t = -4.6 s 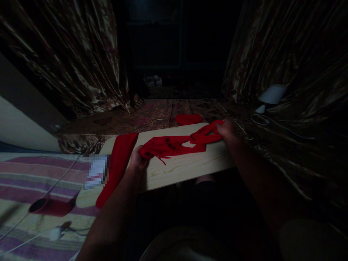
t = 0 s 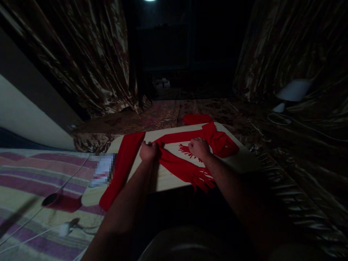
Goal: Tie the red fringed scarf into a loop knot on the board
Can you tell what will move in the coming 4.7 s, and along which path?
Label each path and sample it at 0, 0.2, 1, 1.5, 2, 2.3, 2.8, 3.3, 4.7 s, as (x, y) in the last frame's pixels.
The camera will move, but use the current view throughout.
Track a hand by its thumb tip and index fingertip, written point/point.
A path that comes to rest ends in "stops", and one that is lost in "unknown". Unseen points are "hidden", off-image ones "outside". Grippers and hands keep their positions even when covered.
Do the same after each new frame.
red fringed scarf: (185, 138) (185, 138) (183, 138) (184, 138) (183, 139) (184, 138) (184, 140) (184, 141) (168, 144)
left hand: (156, 144)/(146, 141) (158, 145)/(151, 141) (151, 144)/(149, 141) (152, 147)/(152, 144) (152, 147)/(150, 145) (153, 143)/(151, 146) (152, 141)/(156, 143) (163, 146)/(166, 148) (148, 138)/(155, 135)
right hand: (191, 143)/(191, 145) (191, 144)/(191, 145) (190, 145)/(189, 144) (191, 147)/(194, 150) (185, 151)/(186, 150) (169, 159)/(168, 152) (170, 156)/(172, 151) (163, 142)/(163, 146) (164, 138)/(164, 136)

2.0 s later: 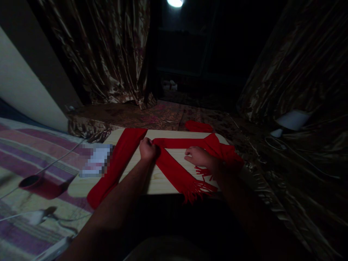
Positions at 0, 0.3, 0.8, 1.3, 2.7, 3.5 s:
red fringed scarf: (186, 144) (187, 144) (186, 146) (187, 147) (172, 147) (182, 164)
left hand: (152, 146)/(152, 144) (155, 143)/(152, 145) (155, 140)/(157, 143) (166, 148)/(168, 150) (153, 136)/(159, 135) (164, 143)/(169, 144)
right hand: (186, 157)/(187, 156) (169, 163)/(169, 155) (170, 160)/(172, 154) (166, 144)/(164, 148) (171, 140)/(171, 139) (188, 151)/(191, 157)

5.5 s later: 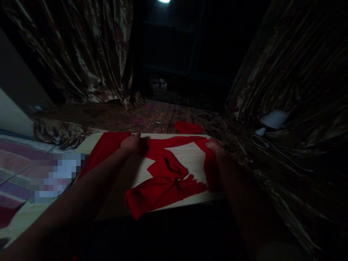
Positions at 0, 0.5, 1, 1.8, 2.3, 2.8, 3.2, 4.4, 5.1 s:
red fringed scarf: (167, 165) (168, 165) (167, 165) (160, 169) (148, 174) (159, 166) (168, 159) (162, 174) (163, 170)
left hand: (144, 143)/(140, 136) (153, 147)/(154, 144) (154, 147)/(154, 140) (152, 170)/(158, 169) (148, 159)/(145, 161) (172, 184)/(179, 178) (192, 170)/(188, 155) (181, 168)/(179, 170) (180, 167)/(179, 167)

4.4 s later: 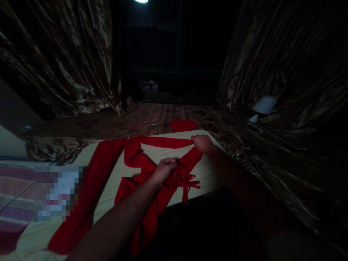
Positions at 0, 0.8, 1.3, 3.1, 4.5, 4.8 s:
red fringed scarf: (162, 174) (163, 170) (164, 171) (175, 166) (175, 163) (175, 162)
left hand: (179, 165)/(177, 167) (179, 164)/(177, 164) (180, 172)/(179, 162) (182, 167)/(181, 162) (175, 188)/(174, 178) (174, 188)/(174, 175)

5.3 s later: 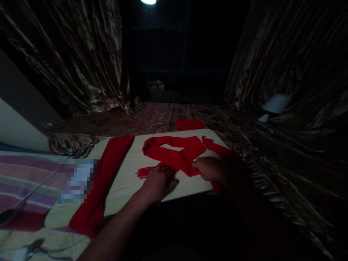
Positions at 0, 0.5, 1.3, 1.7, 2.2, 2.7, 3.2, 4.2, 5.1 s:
red fringed scarf: (181, 157) (183, 158) (183, 160) (182, 159) (177, 161) (177, 162) (176, 160) (175, 158) (174, 162)
left hand: (177, 181)/(176, 172) (182, 165)/(177, 153) (184, 171)/(180, 155) (184, 169)/(179, 154) (163, 153)/(158, 151) (163, 153)/(156, 143) (162, 148)/(157, 141) (171, 178)/(170, 161) (153, 143)/(149, 141)
right hand: (201, 174)/(195, 172) (194, 152)/(191, 150) (192, 147)/(187, 144) (189, 145)/(188, 144) (187, 147)/(189, 147) (187, 148)/(188, 144) (187, 144)/(186, 138) (184, 169)/(182, 168) (198, 135)/(195, 134)

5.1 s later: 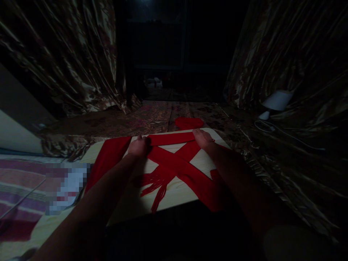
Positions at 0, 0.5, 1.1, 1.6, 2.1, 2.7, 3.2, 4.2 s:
left hand: (151, 145)/(147, 142) (150, 147)/(147, 143) (163, 146)/(158, 137) (171, 174)/(170, 167) (167, 183)/(169, 173) (162, 188)/(165, 176) (145, 190)/(151, 183) (174, 177)/(173, 167)
right hand: (198, 135)/(195, 134) (197, 139)/(194, 138) (182, 141)/(185, 135) (180, 164)/(181, 163) (187, 176)/(181, 176) (174, 166)/(177, 164) stops

